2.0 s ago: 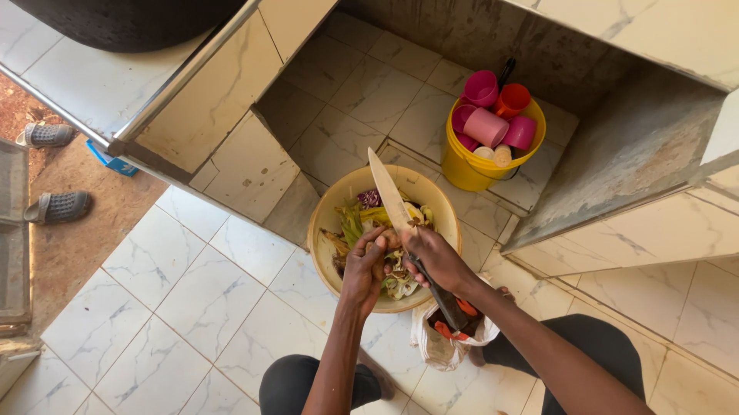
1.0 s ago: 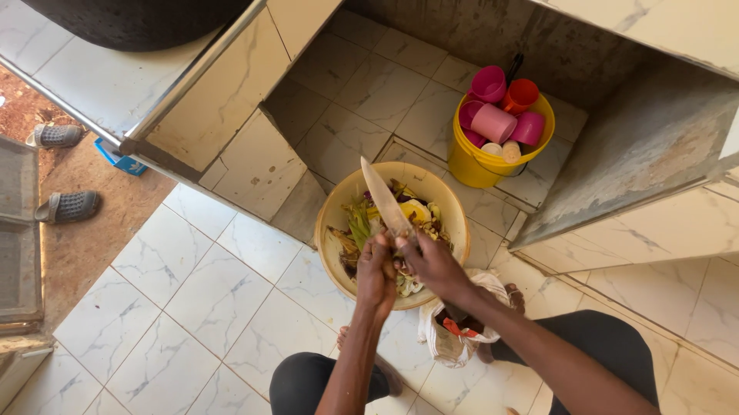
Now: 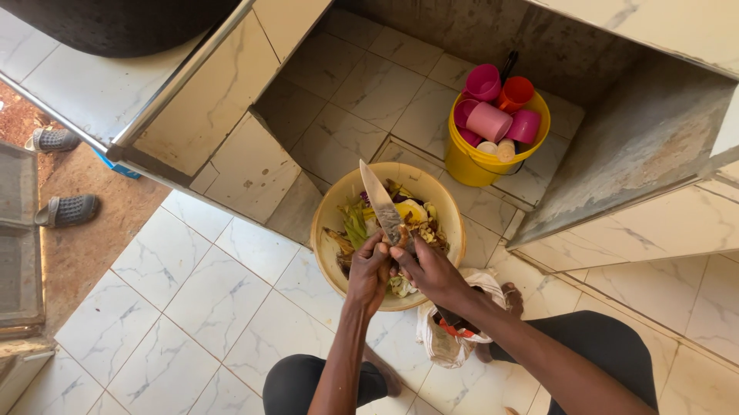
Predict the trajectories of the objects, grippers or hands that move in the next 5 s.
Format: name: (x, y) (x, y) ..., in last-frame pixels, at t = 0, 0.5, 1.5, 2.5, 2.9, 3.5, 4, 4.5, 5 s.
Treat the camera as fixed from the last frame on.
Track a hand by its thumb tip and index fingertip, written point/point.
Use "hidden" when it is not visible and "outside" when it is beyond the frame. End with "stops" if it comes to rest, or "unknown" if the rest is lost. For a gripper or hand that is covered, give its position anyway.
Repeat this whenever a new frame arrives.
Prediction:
large kitchen knife with black handle: (397, 234) (411, 229) (407, 236) (409, 233) (407, 229) (410, 237) (405, 241) (409, 236) (406, 244)
left hand: (386, 243)/(390, 228) (386, 239)/(393, 228) (386, 237)/(403, 231) (389, 243)/(389, 227) (384, 241)/(384, 227) (381, 240)/(402, 239) (386, 247)/(398, 246) (384, 242)/(397, 234) (389, 248)/(400, 243)
right hand: (398, 248)/(398, 251) (403, 234)/(411, 250) (400, 238)/(408, 257) (393, 239)/(407, 258) (400, 231)/(407, 253) (398, 250)/(414, 261) (390, 253)/(408, 242) (396, 244)/(411, 263) (391, 257)/(417, 268)

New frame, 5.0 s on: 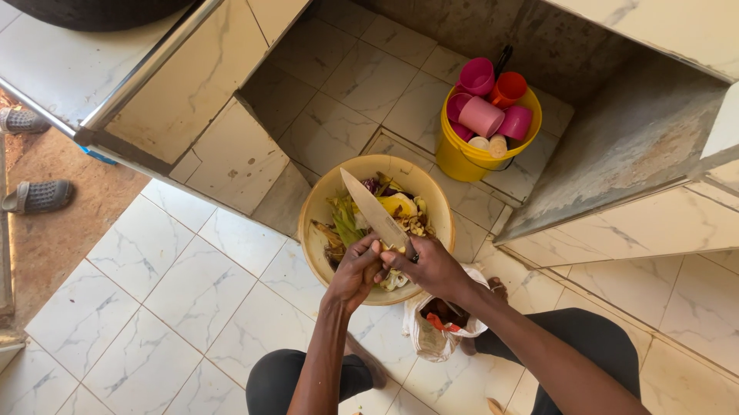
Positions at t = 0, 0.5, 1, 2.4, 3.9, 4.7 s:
large kitchen knife with black handle: (398, 240) (380, 244) (396, 236) (400, 233) (395, 242) (406, 242)
small piece of ginger root: (385, 248) (379, 256) (370, 234) (379, 236) (381, 253) (388, 244)
left hand: (381, 243)/(392, 238) (377, 245)/(376, 252) (361, 222)/(372, 225) (378, 236)/(379, 224) (380, 246)/(394, 242) (382, 256)/(388, 230)
right hand: (383, 253)/(409, 265) (381, 259)/(395, 244) (392, 218)/(393, 252) (383, 239)/(391, 249) (380, 258)/(397, 238) (391, 245)/(404, 263)

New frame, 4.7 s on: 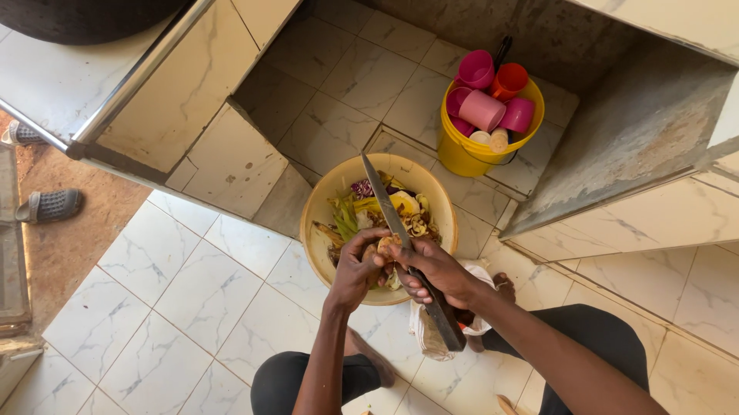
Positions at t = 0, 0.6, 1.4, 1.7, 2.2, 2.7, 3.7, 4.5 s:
small piece of ginger root: (387, 246) (376, 259) (382, 254) (385, 240) (381, 236) (386, 248) (374, 243) (376, 247)
left hand: (381, 258)/(387, 231) (378, 258)/(391, 238) (381, 248)/(395, 238) (385, 242)/(389, 226) (383, 240)/(377, 225) (375, 249)/(393, 239) (367, 249)/(377, 231) (367, 256)/(381, 239)
right hand: (388, 248)/(402, 265) (384, 263)/(393, 274) (393, 253)/(406, 268) (391, 241)/(402, 261) (393, 238)/(389, 249) (385, 255)/(402, 265) (374, 244)/(392, 260) (373, 256)/(391, 265)

